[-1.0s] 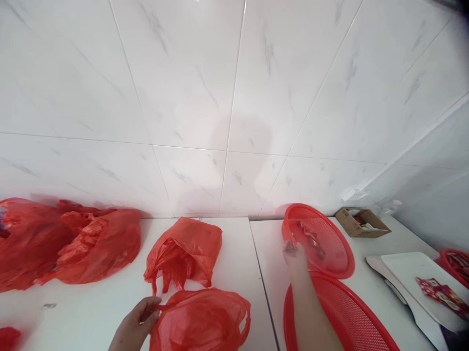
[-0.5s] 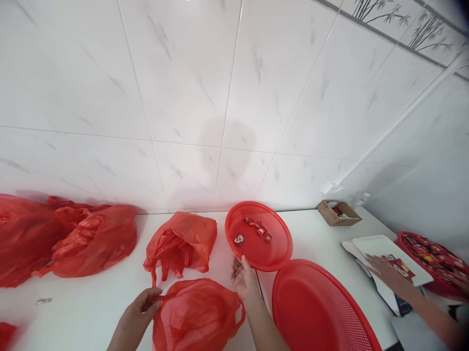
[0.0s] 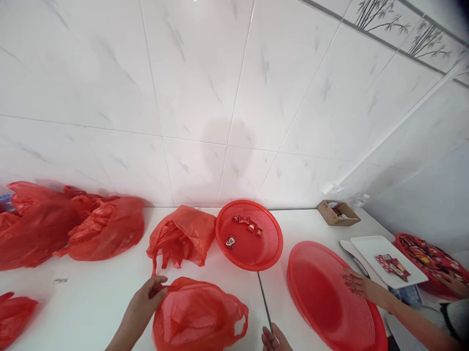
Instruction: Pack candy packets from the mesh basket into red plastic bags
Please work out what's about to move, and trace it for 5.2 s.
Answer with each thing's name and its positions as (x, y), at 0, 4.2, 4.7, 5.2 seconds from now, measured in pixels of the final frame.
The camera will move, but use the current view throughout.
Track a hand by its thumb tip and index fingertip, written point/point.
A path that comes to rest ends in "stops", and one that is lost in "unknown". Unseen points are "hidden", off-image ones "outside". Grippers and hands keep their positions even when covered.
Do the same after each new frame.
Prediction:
red plastic bag with handles: (199, 315) (189, 316) (183, 321) (185, 319)
handful of red candy packets: (245, 227) (232, 297) (178, 317) (177, 317)
left hand: (168, 287)/(167, 281) (159, 307)/(161, 290) (148, 309)/(153, 292) (145, 310)/(151, 291)
right hand: (281, 309)/(282, 306) (232, 289)/(231, 285) (213, 306)/(212, 295) (224, 311)/(230, 291)

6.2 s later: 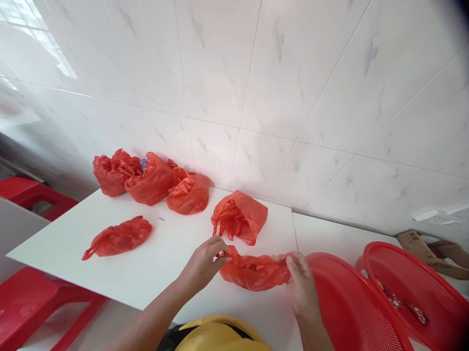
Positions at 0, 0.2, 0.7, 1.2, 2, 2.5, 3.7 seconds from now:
red plastic bag with handles: (254, 270) (253, 274) (246, 295) (243, 297) (242, 291) (241, 294) (161, 239)
left hand: (226, 256)/(229, 259) (238, 264)/(238, 265) (244, 287)/(251, 277) (237, 270)/(239, 273) (220, 304)/(221, 304) (236, 304)/(236, 263) (152, 243)/(156, 232)
right hand: (289, 256)/(285, 261) (281, 255)/(267, 257) (250, 259)/(250, 278) (252, 272)/(240, 275) (262, 275)/(258, 269) (249, 312)/(255, 273) (249, 303)/(246, 299)

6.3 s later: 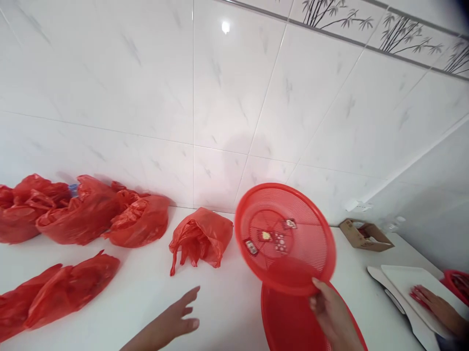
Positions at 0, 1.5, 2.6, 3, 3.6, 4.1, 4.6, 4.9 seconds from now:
red mesh basket: (284, 239) (214, 294) stops
bunch of assorted candy packets: (265, 237) (191, 307) (189, 307) (192, 305) (192, 304) (193, 293) (188, 302) (207, 295)
red polka-dot candy packet: (281, 242) (207, 316) (202, 307) hidden hidden hidden hidden hidden
left hand: (197, 320)/(198, 287) (184, 323)/(186, 305) (168, 318)/(159, 295) (168, 318)/(159, 294) (168, 317)/(159, 294) (167, 317)/(159, 296) (162, 315)/(157, 295) (168, 308)/(171, 286)
right hand: (312, 277)/(316, 290) (223, 314)/(222, 302) (209, 312)/(205, 297) (200, 324)/(202, 312) (197, 328)/(198, 310) (205, 302)/(204, 285) (197, 304)/(188, 298) (206, 298)/(204, 298)

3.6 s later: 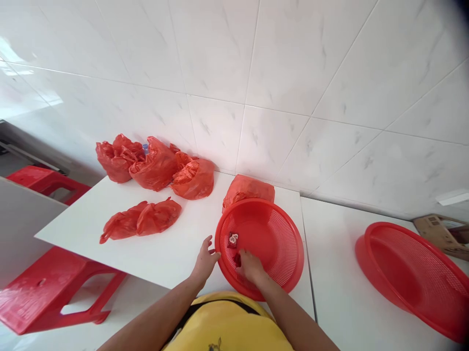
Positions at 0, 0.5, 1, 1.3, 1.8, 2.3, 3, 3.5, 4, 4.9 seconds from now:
bunch of assorted candy packets: (235, 250) (236, 242) (233, 247) (249, 247) (249, 251) (245, 245) (247, 244) (243, 248) (247, 249) (241, 246)
red polka-dot candy packet: hidden hidden hidden hidden (250, 272) (261, 268) (257, 271) (266, 283) (266, 284) (262, 267)
left hand: (220, 253)/(212, 236) (220, 253)/(212, 237) (216, 250)/(210, 236) (221, 247)/(222, 233) (244, 239)/(244, 236) (244, 248)/(245, 241) (248, 247)/(248, 238) (246, 246)/(247, 242) (246, 247)/(245, 244) (247, 246)/(243, 237)
right hand: (240, 267)/(240, 255) (246, 251)/(245, 239) (240, 251)/(233, 245) (248, 249)/(247, 248) (243, 253)/(242, 247) (260, 250)/(261, 239) (258, 246)/(256, 243) (255, 251)/(254, 246) (257, 251)/(254, 254) unknown

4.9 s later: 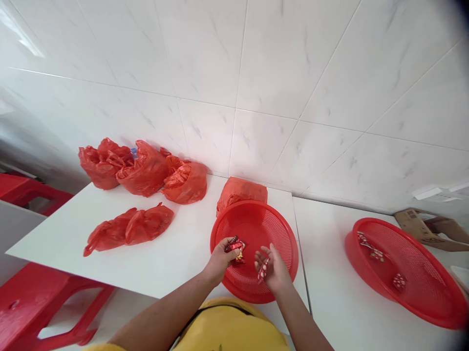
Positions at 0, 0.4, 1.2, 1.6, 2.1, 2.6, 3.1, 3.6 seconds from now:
bunch of assorted candy packets: (236, 250) (237, 254) (242, 255) (240, 253) (241, 253) (240, 256) (237, 260) (241, 254)
red polka-dot candy packet: (257, 270) (256, 263) (256, 256) (255, 254) (257, 256) (255, 256) (257, 263) (254, 255)
left hand: (241, 250)/(238, 241) (242, 253)/(239, 243) (241, 250)/(240, 244) (244, 256)/(243, 242) (242, 251)/(243, 241) (240, 250)/(244, 242) (239, 258)/(239, 249) (238, 240)/(234, 232)

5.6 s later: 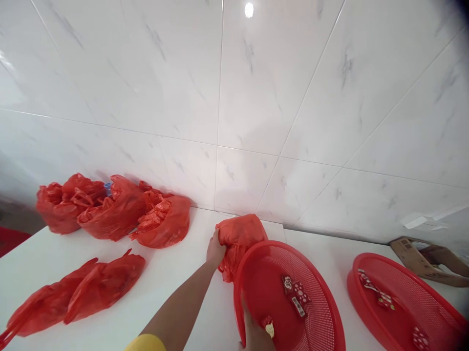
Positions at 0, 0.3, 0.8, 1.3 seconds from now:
red mesh basket: (289, 302) (302, 297) (306, 299) (306, 299)
red plastic bag stuffed with spare bags: (240, 239) (226, 241) (221, 240) (226, 237)
bunch of assorted candy packets: (286, 306) (293, 296) stops
red polka-dot candy packet: (300, 292) (305, 282) (309, 282) (309, 282)
left hand: (226, 245)/(220, 230) (208, 234)/(206, 226) (213, 244)/(199, 225) (218, 245)/(222, 228)
right hand: (243, 349)/(240, 302) (262, 325)/(262, 295) (218, 267)/(219, 256) (219, 269)/(217, 259)

